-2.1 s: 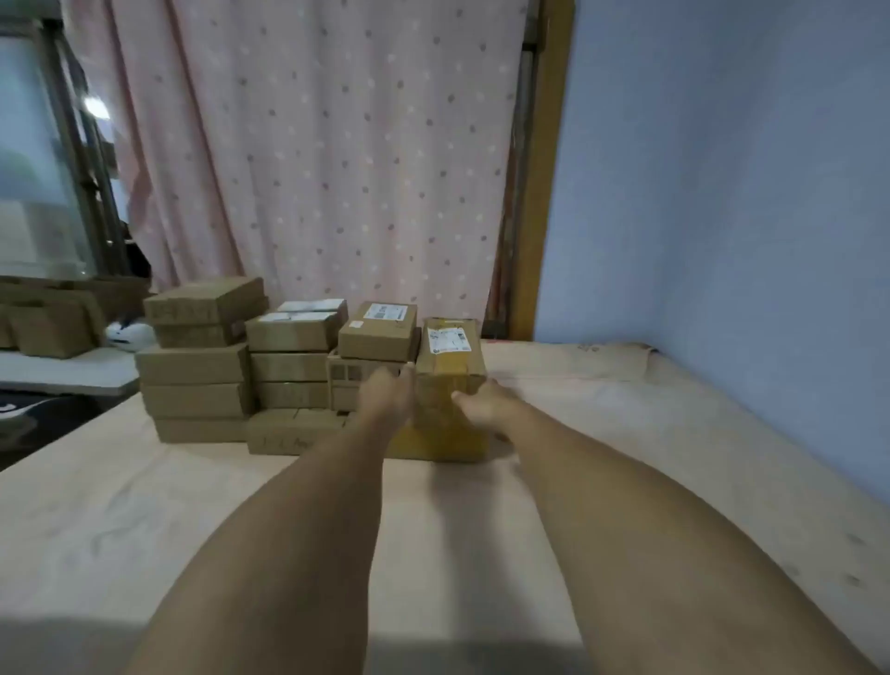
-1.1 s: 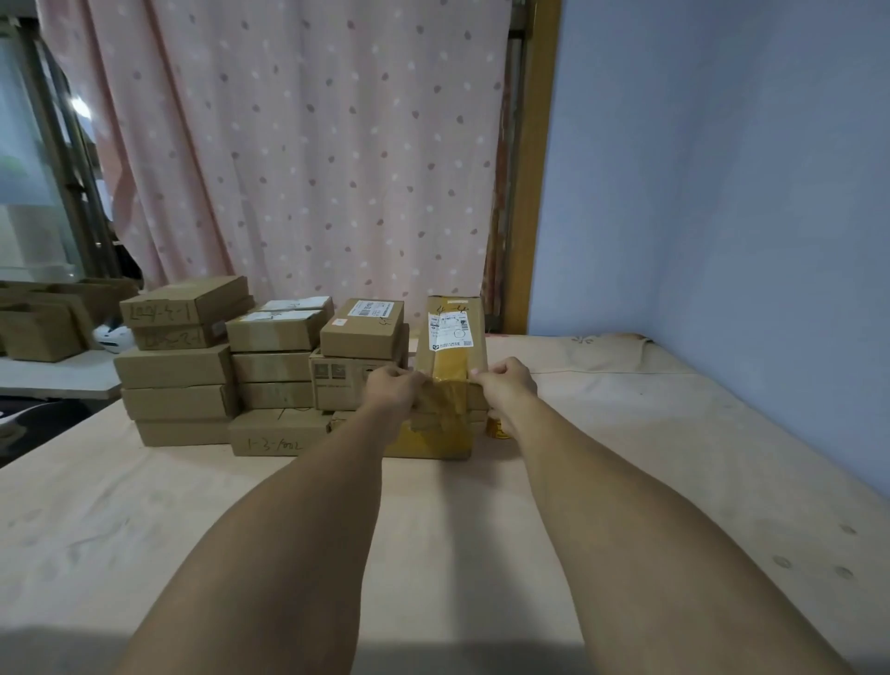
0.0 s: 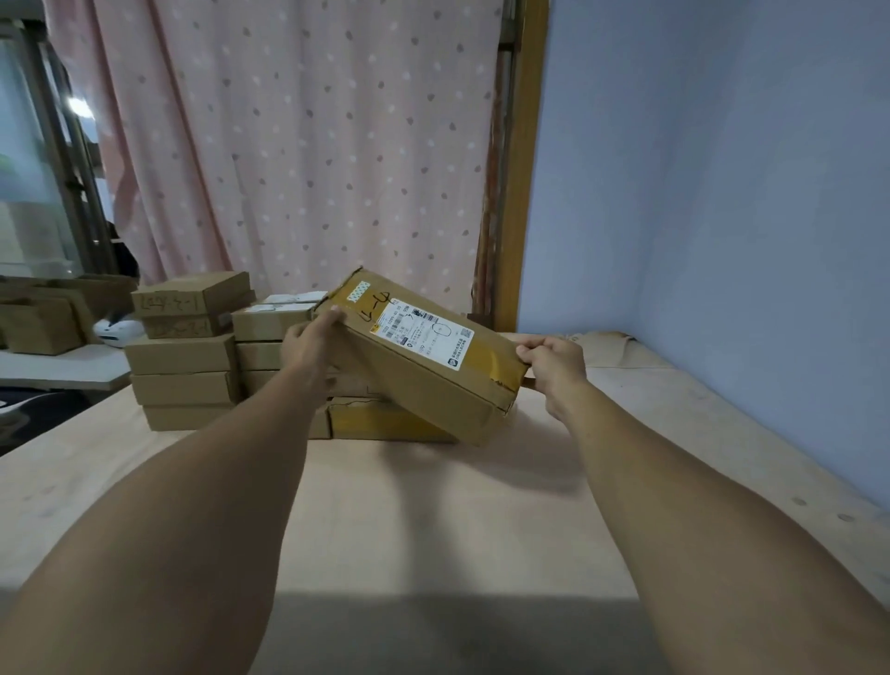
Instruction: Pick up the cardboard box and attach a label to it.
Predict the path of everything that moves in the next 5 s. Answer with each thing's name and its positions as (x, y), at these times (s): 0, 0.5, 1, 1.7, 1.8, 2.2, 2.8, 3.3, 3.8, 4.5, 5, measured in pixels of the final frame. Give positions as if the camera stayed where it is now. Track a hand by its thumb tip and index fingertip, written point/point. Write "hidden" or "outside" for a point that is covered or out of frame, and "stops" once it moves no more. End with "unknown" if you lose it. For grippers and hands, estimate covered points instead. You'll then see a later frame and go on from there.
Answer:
long cardboard box with yellow tape: (421, 356) (412, 422) (428, 466) (433, 472) stops
roll of yellow labels: (490, 405) (490, 405) (490, 405) (490, 405) (490, 405) (494, 412) (491, 407) (488, 361) (460, 324) (433, 322) (416, 339)
left hand: (343, 310)/(315, 324) (320, 383)/(305, 401) (348, 431)/(333, 447) (439, 378)/(439, 387) (466, 378)/(468, 385) (506, 397)/(502, 397) (498, 387)/(491, 382) (480, 350)/(478, 351) (454, 325)/(447, 319) (412, 305)/(411, 314) (401, 326)/(392, 328)
right hand: (521, 354)/(515, 346) (510, 381)/(501, 379) (497, 412)/(504, 417) (520, 405)/(519, 415) (529, 408)/(526, 416) (521, 404)/(516, 406) (524, 400)/(516, 410) (495, 355)/(493, 359) (477, 310)/(491, 307) (448, 310)/(452, 304) (428, 323)/(440, 315)

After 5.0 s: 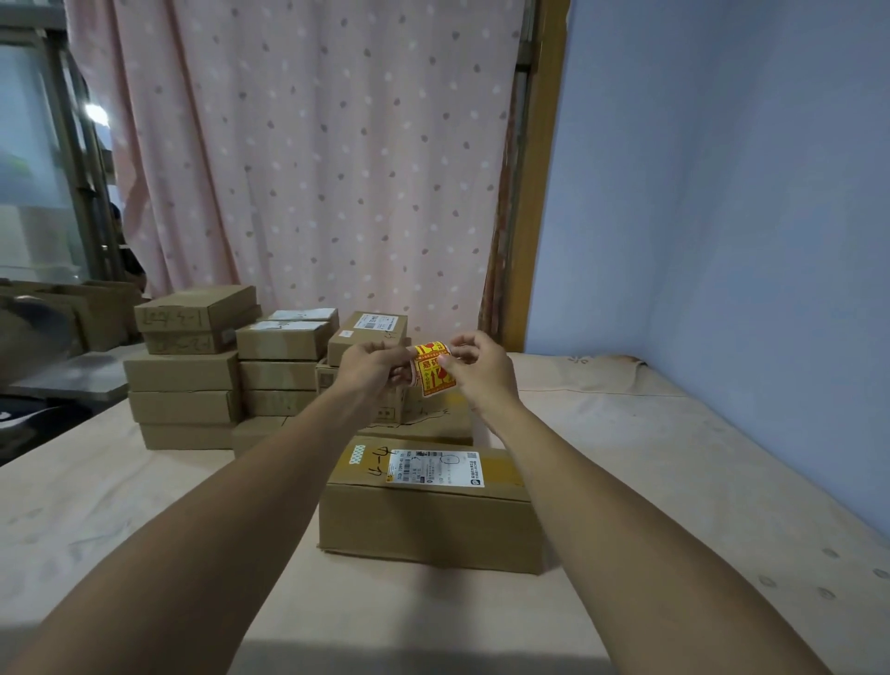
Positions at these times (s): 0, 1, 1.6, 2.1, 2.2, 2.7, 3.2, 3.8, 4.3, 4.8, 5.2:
roll of yellow labels: (428, 369) (419, 336) (348, 355) (277, 458) (286, 467) (294, 483) (303, 499) stops
yellow and red sticker: hidden hidden (396, 362) (377, 394) (386, 403) (428, 430) (486, 457) (503, 465) (518, 473) stops
left hand: (413, 354)/(403, 355) (415, 346)/(401, 344) (326, 348)/(315, 346) (266, 430)/(260, 432) (275, 442)/(268, 442) (296, 465)/(286, 461) (326, 435)/(325, 436) (498, 457)/(498, 449) (507, 466)/(499, 455) (489, 458)/(481, 451) (371, 452)/(357, 443)
right hand: (441, 351)/(453, 342) (433, 344)/(437, 351) (417, 364)/(414, 361) (387, 384)/(392, 380) (393, 399)/(400, 380) (436, 407)/(422, 405) (477, 437)/(476, 436) (498, 456)/(497, 450) (519, 466)/(517, 456) (535, 458)/(543, 446) (535, 468)/(536, 488)

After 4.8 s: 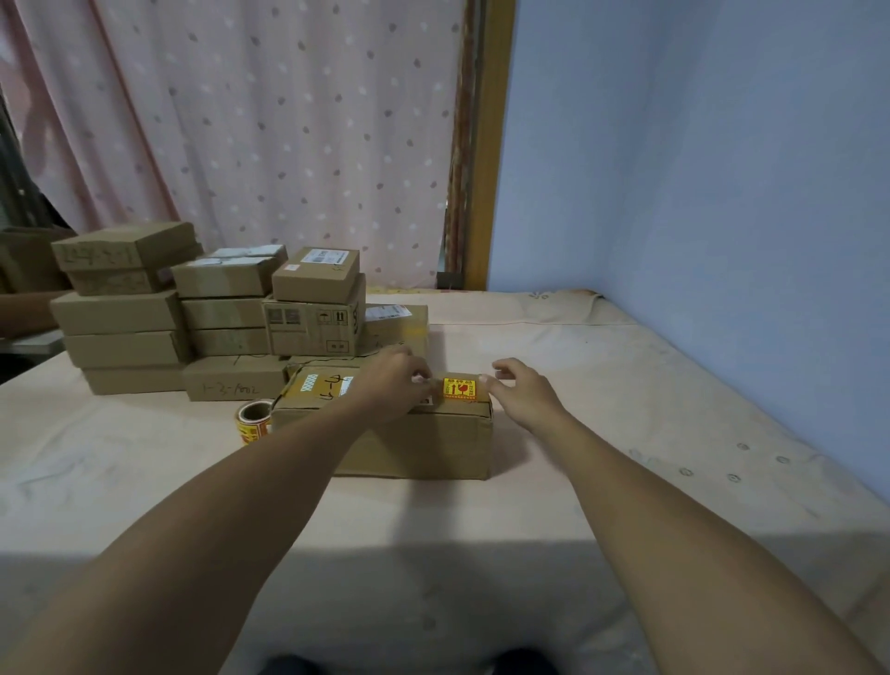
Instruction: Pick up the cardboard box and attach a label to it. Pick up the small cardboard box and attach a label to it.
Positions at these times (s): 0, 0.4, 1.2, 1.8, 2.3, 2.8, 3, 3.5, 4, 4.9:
long cardboard box with yellow tape: (396, 430) (391, 421) (403, 404) (512, 381) (638, 365) (676, 365) (694, 355) (701, 347) (710, 351) (705, 356)
left hand: (437, 378)/(431, 373) (322, 378)/(307, 371) (312, 383)/(297, 378) (472, 343)/(410, 344) (694, 388)/(654, 375) (717, 369)/(666, 361) (727, 361)/(686, 355) (731, 350)/(691, 353) (706, 359)/(693, 368) (386, 263)/(374, 263)
right hand: (482, 376)/(491, 367) (482, 385)/(484, 405) (492, 384)/(500, 408) (622, 387)/(616, 406) (721, 381)/(712, 405) (737, 369)/(736, 387) (724, 366)/(743, 384) (723, 377)/(742, 378) (720, 393)/(737, 391) (426, 282)/(438, 279)

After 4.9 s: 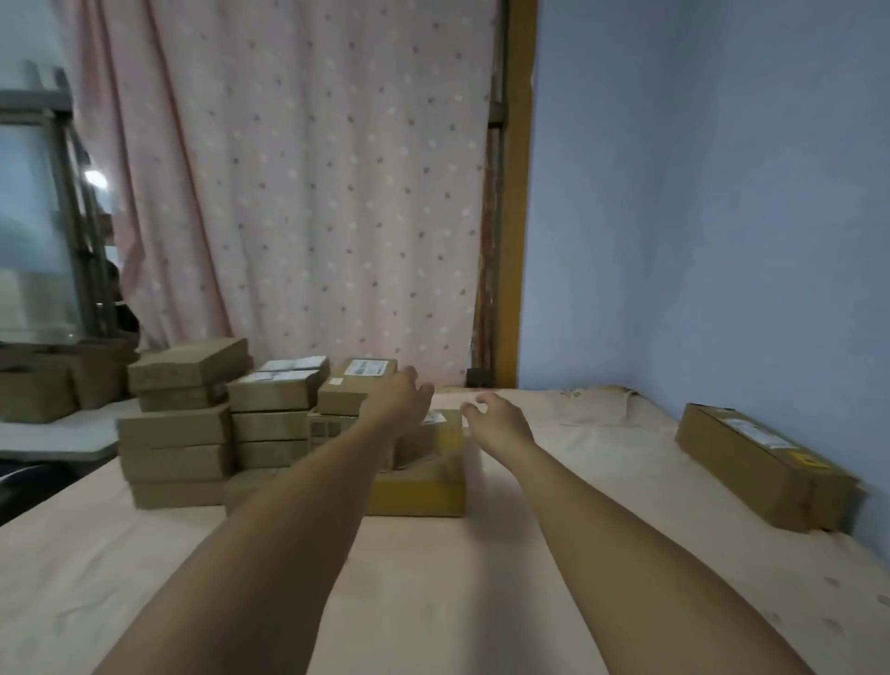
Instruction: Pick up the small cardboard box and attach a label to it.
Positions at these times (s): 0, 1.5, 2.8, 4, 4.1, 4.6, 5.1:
small flat cardboard box: (356, 384) (418, 386) (443, 571) (446, 578) stops
roll of yellow labels: (297, 556) (297, 556) (297, 556) hidden hidden (364, 463) (388, 453)
left hand: (427, 381)/(415, 380) (383, 401)/(381, 401) (412, 598)/(397, 601) (319, 524)/(303, 516) (301, 530)/(298, 523) (371, 460)/(354, 458) (393, 458)/(386, 438)
right hand: (466, 399)/(476, 394) (444, 395)/(444, 406) (489, 601)/(489, 610) (439, 495)/(434, 499) (444, 495)/(437, 497) (374, 469)/(376, 457) (394, 452)/(398, 441)

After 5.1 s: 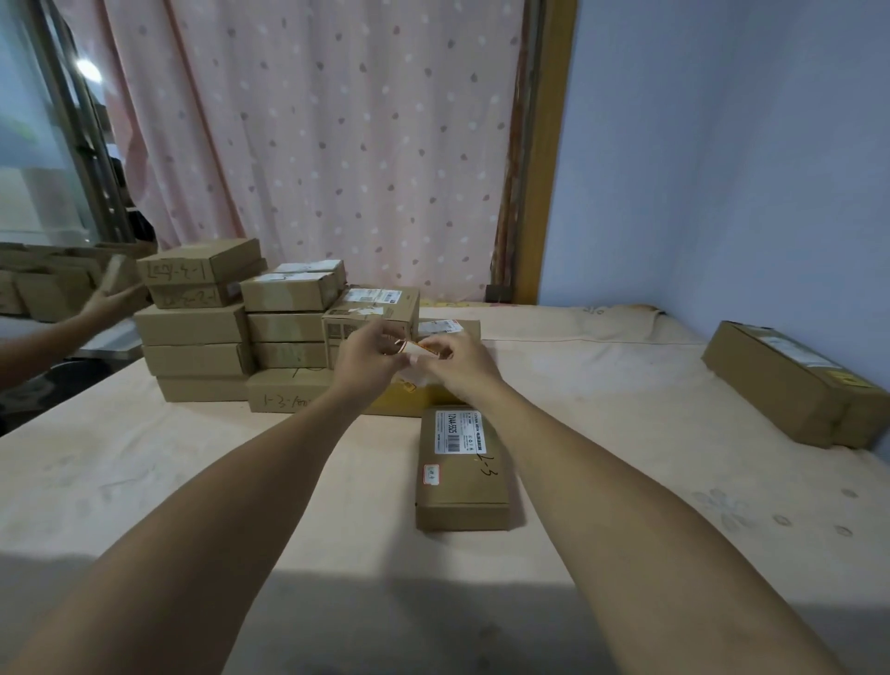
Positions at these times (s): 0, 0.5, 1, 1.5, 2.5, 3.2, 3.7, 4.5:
roll of yellow labels: (405, 353) (392, 353) (391, 364) (345, 420) (341, 433) stops
yellow and red sticker: hidden hidden (421, 363) (434, 369) (449, 379) (465, 435) (454, 449) (453, 459)
left hand: (410, 359)/(403, 339) (409, 359)/(398, 347) (383, 376)/(387, 361) (340, 416)/(347, 408) (435, 383)/(437, 388) (453, 422)/(459, 414) (451, 439)/(455, 437) (450, 457)/(456, 437)
right hand: (411, 352)/(416, 343) (407, 349)/(412, 354) (423, 356)/(422, 355) (446, 367)/(445, 370) (463, 399)/(461, 377) (478, 428)/(479, 429) (466, 445)/(478, 459) (471, 474)/(465, 450)

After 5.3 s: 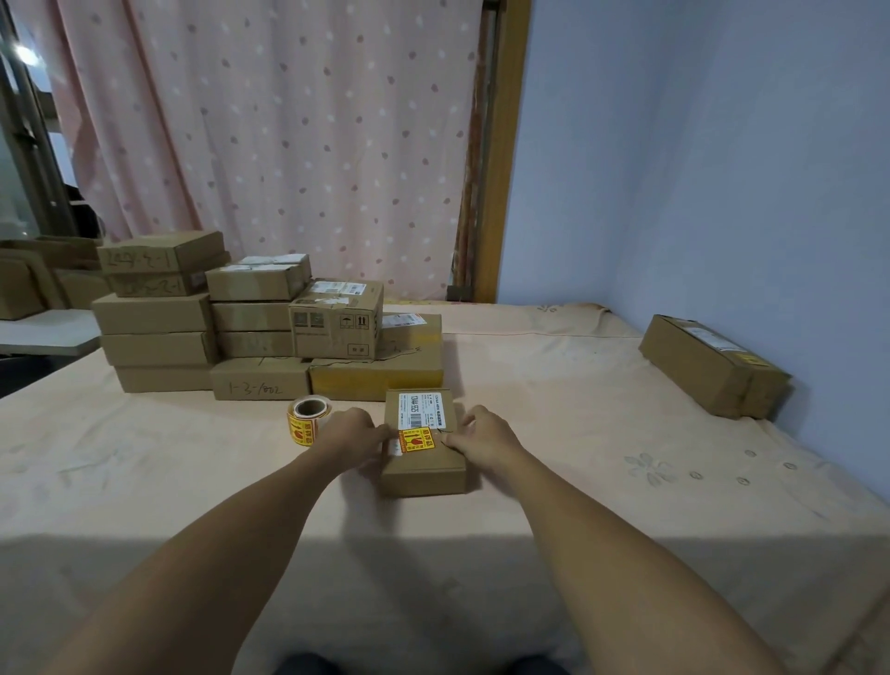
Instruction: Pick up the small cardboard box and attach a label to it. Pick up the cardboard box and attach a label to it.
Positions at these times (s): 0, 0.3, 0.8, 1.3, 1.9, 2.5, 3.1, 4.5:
small flat cardboard box: (423, 441) (444, 431) (552, 404) (664, 385) (654, 380) (654, 371) (661, 365) (615, 355)
left hand: (394, 424)/(370, 442) (414, 416)/(402, 447) (531, 407)/(524, 426) (652, 393)/(652, 398) (646, 404)/(631, 397) (648, 398)/(632, 392) (618, 381)/(602, 377) (305, 315)/(284, 314)
right hand: (442, 434)/(460, 426) (459, 424)/(474, 437) (583, 406)/(588, 411) (675, 391)/(684, 393) (670, 411)/(692, 398) (665, 404)/(701, 388) (657, 397)/(661, 388) (346, 313)/(373, 298)

